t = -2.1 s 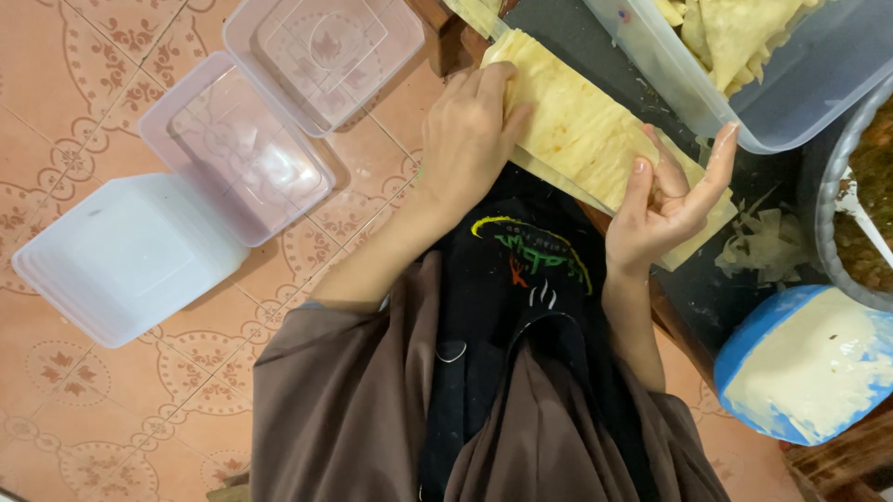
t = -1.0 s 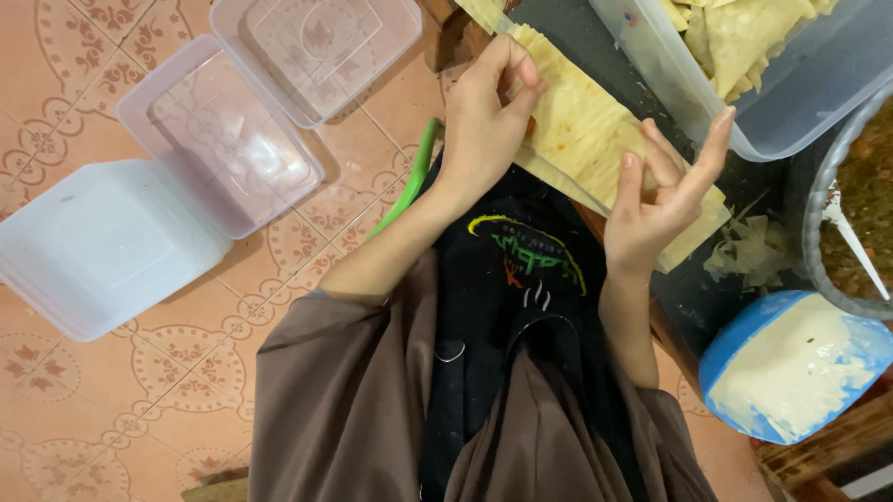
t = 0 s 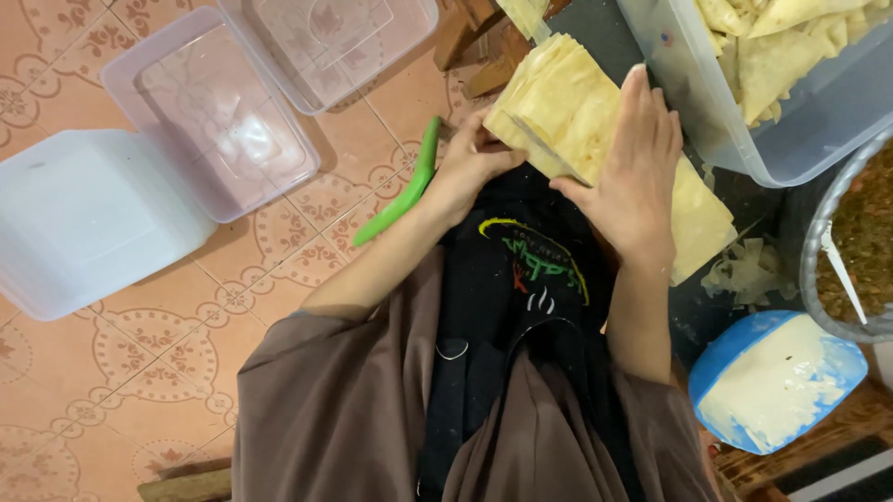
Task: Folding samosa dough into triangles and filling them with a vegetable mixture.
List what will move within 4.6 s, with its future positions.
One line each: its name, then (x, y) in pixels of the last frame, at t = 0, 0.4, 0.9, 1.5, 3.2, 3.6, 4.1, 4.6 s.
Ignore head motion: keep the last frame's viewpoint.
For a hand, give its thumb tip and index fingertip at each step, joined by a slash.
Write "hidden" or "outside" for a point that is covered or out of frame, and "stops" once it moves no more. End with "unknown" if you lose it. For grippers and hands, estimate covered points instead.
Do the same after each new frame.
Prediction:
stack of pastry strips: (600, 139) (652, 114) (620, 121) (653, 133) hidden hidden hidden hidden
stack of pastry strips: (509, 139) (565, 142) (383, 110) (612, 200) (680, 197) (672, 218) stops
samosa pastry wrapper: hidden hidden hidden hidden (637, 180) (647, 252) (662, 353) (677, 345)
left hand: (518, 151)/(502, 103) (542, 149)/(548, 140) (371, 144)/(337, 108) (530, 150)/(508, 100) (573, 162)/(602, 119) (613, 221)/(653, 156) (686, 276)/(690, 299) (649, 326)/(709, 308)
right hand: (552, 183)/(641, 72) (601, 181)/(763, 100) (576, 186)/(720, 112) (687, 256)/(783, 185) (648, 204)/(712, 186) unknown

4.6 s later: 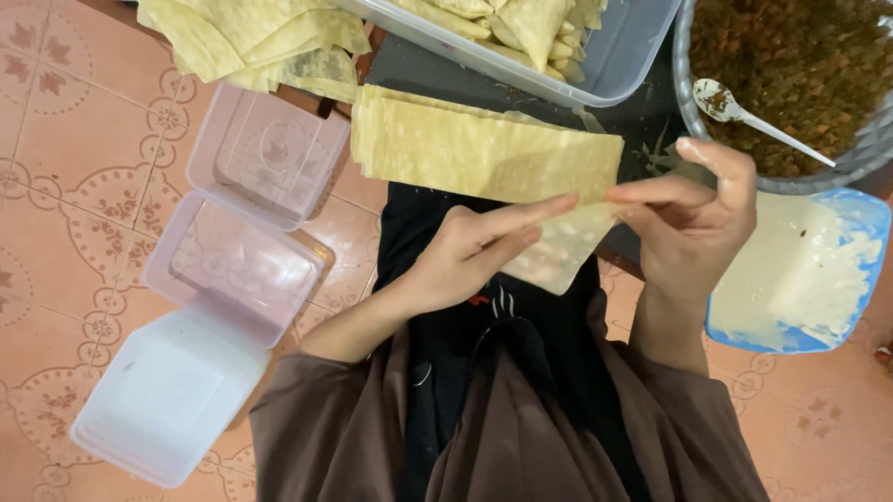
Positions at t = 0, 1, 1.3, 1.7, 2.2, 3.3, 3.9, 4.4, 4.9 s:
samosa pastry wrapper: (565, 244) (550, 235) (545, 229) (555, 212) (563, 250) (581, 236) (622, 272) (608, 200) (634, 189)
white plastic spoon: (754, 120) (754, 120) (754, 120) (754, 120) (754, 120) (754, 120) (719, 162) (743, 145) (719, 172)
left hand: (532, 242)/(560, 200) (513, 216)/(520, 154) (500, 207)/(506, 156) (508, 220)/(517, 156) (513, 229)/(529, 160) (554, 209)/(578, 182) (582, 298)/(622, 255) (574, 220)/(587, 164) (605, 202)/(621, 148)
right hand: (622, 196)/(682, 150) (558, 247)/(599, 165) (545, 246)/(625, 154) (560, 217)/(659, 143) (568, 249)/(675, 176) (632, 234)/(714, 209) (763, 179)/(799, 127) (781, 149)/(802, 130) (750, 175)/(791, 156)

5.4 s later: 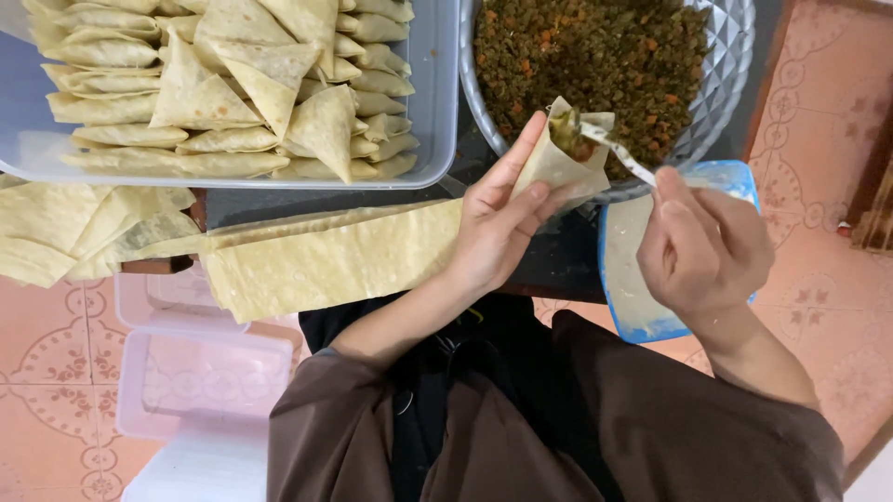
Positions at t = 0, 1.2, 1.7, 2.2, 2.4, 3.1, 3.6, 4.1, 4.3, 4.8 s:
samosa pastry wrapper: (565, 160) (585, 235) (543, 277) (553, 295) (544, 221) (555, 263) (568, 277) (545, 262) (539, 261) (530, 258)
white plastic spoon: (617, 151) (569, 128) stops
left hand: (542, 189)/(537, 121) (560, 248)/(566, 203) (544, 276)/(557, 201) (564, 258)/(565, 290) (544, 236)/(556, 257) (534, 273)/(562, 256) (542, 319)/(586, 273) (553, 286)/(540, 216) (550, 288)/(542, 210) (540, 279)/(544, 214)
right hand: (664, 183)/(678, 192) (627, 280)/(697, 207) (570, 297)/(652, 252) (581, 292)/(613, 273) (690, 261)/(656, 202) (649, 297)/(693, 226) (603, 303)/(696, 224) (585, 274)/(643, 228) (585, 261)/(593, 243) (569, 261)/(609, 240)

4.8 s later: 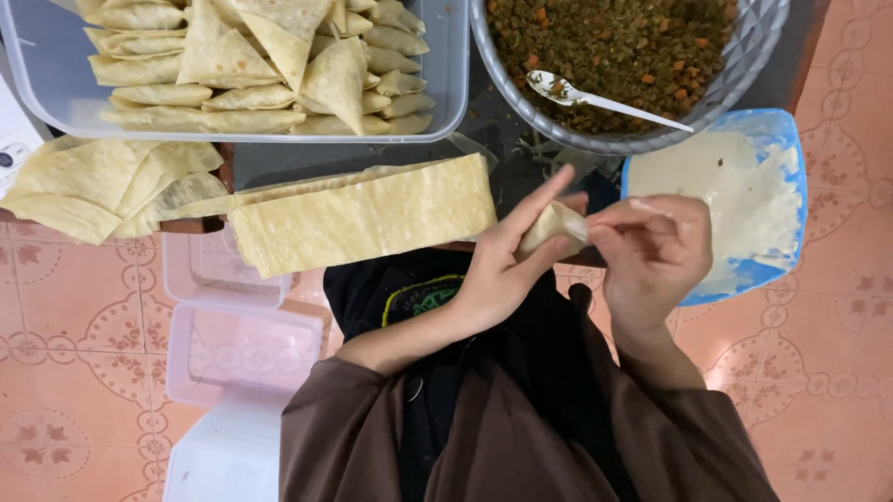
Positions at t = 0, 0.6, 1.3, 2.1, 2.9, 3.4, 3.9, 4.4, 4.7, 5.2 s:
samosa pastry wrapper: (555, 227) (485, 258) (381, 78) hidden (357, 48) stops
folded samosa: (338, 81) (338, 81) (338, 81) (413, 39) (422, 53) (423, 52) (417, 47) (414, 48) (413, 46) (404, 47)
folded samosa: hidden hidden outside outside outside outside outside outside outside (383, 11)
left hand: (564, 246)/(571, 180) (526, 260)/(503, 153) (323, 66)/(328, 45) (404, 68)/(393, 55) (410, 87)/(411, 89) (403, 97)/(412, 90) (410, 106)/(409, 93) (403, 100)/(405, 92) (406, 101)/(402, 99) (398, 62)/(393, 42)
right hand: (595, 226)/(638, 204) (545, 238)/(536, 187) (444, 52)/(412, 20) (480, 59)/outside (449, 58)/(399, 8) outside outside outside outside (432, 47)/outside

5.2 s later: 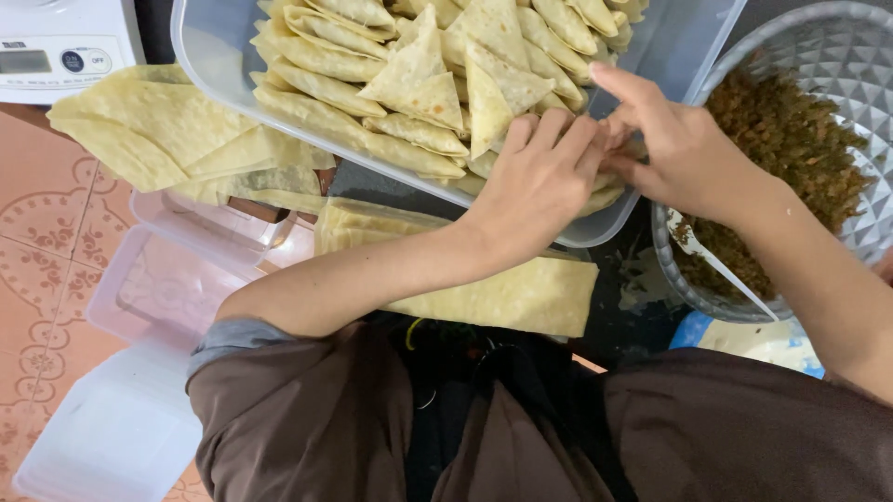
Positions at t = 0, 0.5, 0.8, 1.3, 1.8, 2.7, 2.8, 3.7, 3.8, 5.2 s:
folded samosa: (617, 146) (605, 154) (612, 156) (603, 156) (595, 156) (617, 159) (618, 161) (614, 182) stops
folded samosa: (500, 92) (500, 92) (500, 92) (500, 92) (493, 90) (640, 97) (638, 93) (628, 113) (619, 104) hidden
left hand: (581, 175)/(586, 151) (563, 181)/(565, 169) (558, 179)/(559, 170) (551, 175)/(552, 162) (546, 182)/(546, 173) (549, 179)/(554, 168) (549, 179)/(554, 168) (586, 76)/(594, 66) (591, 66)/(599, 56) (553, 123)/(548, 115)
right hand: (609, 161)/(604, 70) (633, 153)/(623, 68) (628, 97)/(655, 18) (486, 81)/(509, 3) (516, 85)/(519, 1) (648, 92)/(682, 16) (650, 83)/(683, 9) (647, 130)/(666, 29) (644, 104)/(664, 31) (621, 182)/(656, 155)

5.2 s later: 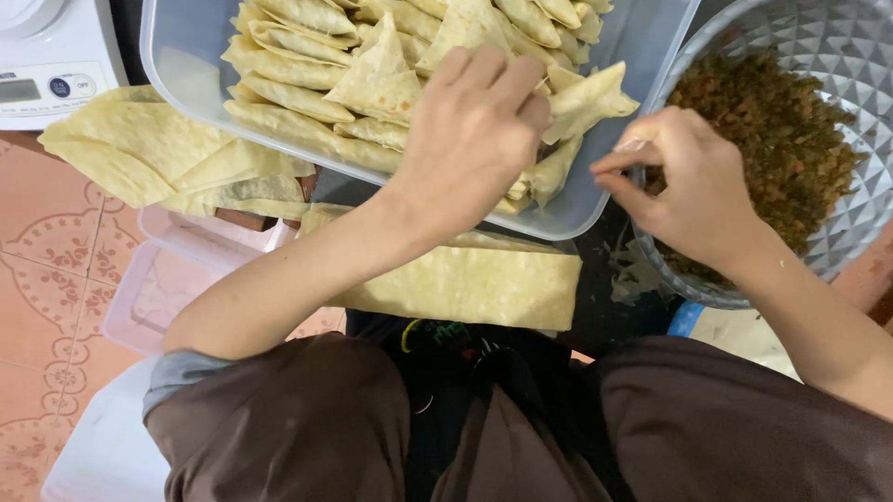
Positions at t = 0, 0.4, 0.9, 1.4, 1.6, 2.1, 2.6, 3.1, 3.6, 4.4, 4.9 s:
folded samosa: (586, 102) (547, 121) (574, 199) (575, 212) (568, 212) (548, 209) stops
folded samosa: (472, 31) (472, 31) (472, 31) (472, 31) (472, 31) (472, 31) (464, 51) (562, 182) (559, 189) stops
folded samosa with brown spots: (380, 78) (380, 78) (380, 78) (380, 78) (380, 78) (380, 78) (380, 78) (380, 78) (380, 78) (428, 126) (503, 184)
left hand: (520, 120)/(513, 113) (509, 145)/(490, 134) (523, 196)/(516, 189) (526, 206)/(522, 213) (536, 211)/(523, 206) (441, 68)/(459, 56) (463, 76)/(436, 65) (525, 192)/(530, 184) (518, 196)/(529, 189) (411, 96)/(416, 59) (481, 159)/(520, 128)
right hand: (597, 174)/(626, 145) (553, 183)/(574, 146) (588, 214)/(606, 131) (595, 210)/(579, 152) (593, 206)/(572, 159) (619, 123)/(628, 50) (602, 101)/(628, 21) (586, 195)/(581, 137) (592, 194)/(585, 149) (596, 155)/(638, 79) (582, 171)/(614, 88)

